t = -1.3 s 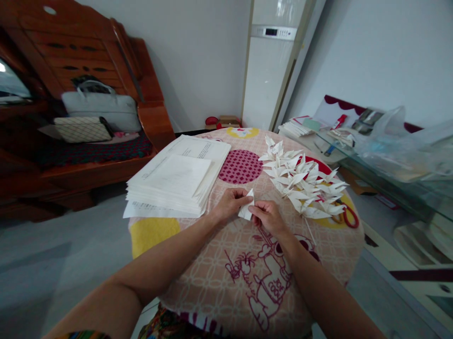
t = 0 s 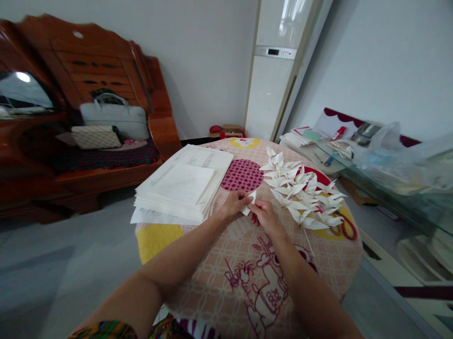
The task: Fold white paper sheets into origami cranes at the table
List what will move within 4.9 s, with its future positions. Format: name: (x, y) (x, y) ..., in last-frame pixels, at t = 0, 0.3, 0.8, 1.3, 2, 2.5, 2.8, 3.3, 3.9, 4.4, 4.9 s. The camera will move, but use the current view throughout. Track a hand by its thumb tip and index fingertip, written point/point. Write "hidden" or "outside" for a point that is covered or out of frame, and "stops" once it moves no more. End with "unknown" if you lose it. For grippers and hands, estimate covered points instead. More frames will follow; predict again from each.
white paper origami crane: (250, 202) (255, 199) (257, 196) (257, 195) (258, 195) (257, 194) (255, 194) stops
right hand: (247, 205)/(250, 214) (253, 201)/(254, 210) (254, 200)/(256, 207) (255, 200)/(256, 208) (255, 199)/(257, 208) (254, 199)/(257, 209) (251, 202)/(251, 202) (252, 202)/(249, 202) (254, 200)/(250, 203) (254, 200)/(251, 205) (255, 199)/(254, 209)

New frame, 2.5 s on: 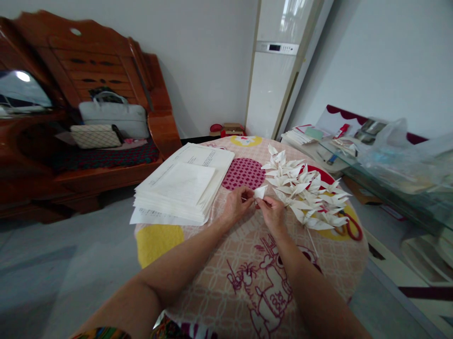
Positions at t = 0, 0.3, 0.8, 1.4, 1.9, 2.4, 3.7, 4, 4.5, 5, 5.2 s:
left hand: (254, 199)/(253, 197) (252, 199)/(253, 196) (253, 197)/(254, 195) (252, 192)/(252, 200) (254, 193)/(252, 199) (250, 198)/(251, 202) (252, 200)/(253, 206) (253, 200)/(253, 205) (256, 196)/(253, 206) (253, 197)/(247, 206) (253, 195)/(247, 205)
right hand: (257, 199)/(259, 209) (253, 202)/(253, 202) (254, 202)/(251, 201) (257, 199)/(252, 202) (256, 200)/(253, 205) (257, 198)/(256, 208) (258, 200)/(255, 205) (259, 200)/(256, 204) (261, 197)/(260, 209) (261, 196)/(261, 208) (262, 196)/(259, 205)

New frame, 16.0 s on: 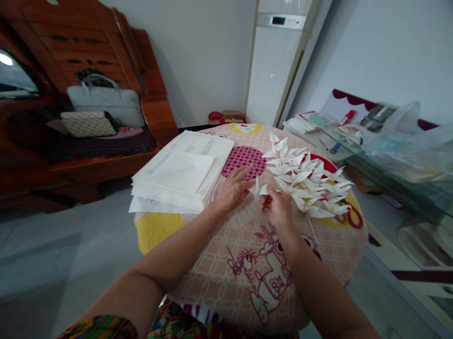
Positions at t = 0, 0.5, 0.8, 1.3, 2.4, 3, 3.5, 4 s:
left hand: (246, 190)/(257, 185) (246, 185)/(252, 182) (251, 189)/(255, 189) (252, 194)/(251, 197) (250, 195)/(263, 193) (248, 194)/(259, 189) (250, 195)/(262, 190) (247, 191)/(256, 182)
right hand: (267, 185)/(266, 196) (266, 195)/(259, 183) (266, 195)/(259, 189) (267, 194)/(260, 189) (267, 195)/(261, 188) (267, 196)/(261, 190) (267, 194)/(260, 190) (269, 194)/(263, 186)

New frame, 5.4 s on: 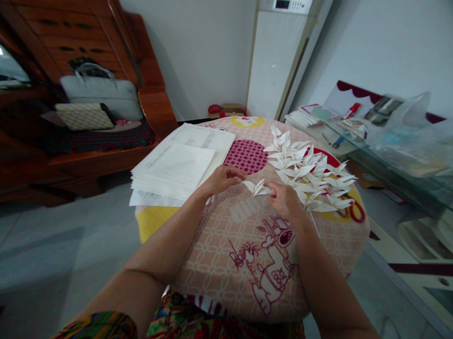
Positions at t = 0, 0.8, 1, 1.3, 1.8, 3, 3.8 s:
white paper origami crane: (256, 188) (252, 188) (251, 188) (254, 188) (253, 178) stops
left hand: (241, 181)/(245, 181) (246, 186)/(250, 180) (249, 196)/(252, 180) (254, 197)/(259, 181) (254, 189)/(255, 173) (250, 190)/(262, 169) (251, 187)/(263, 173)
right hand: (269, 195)/(263, 185) (261, 195)/(253, 187) (261, 195)/(253, 187) (261, 195)/(254, 186) (265, 189)/(262, 190) stops

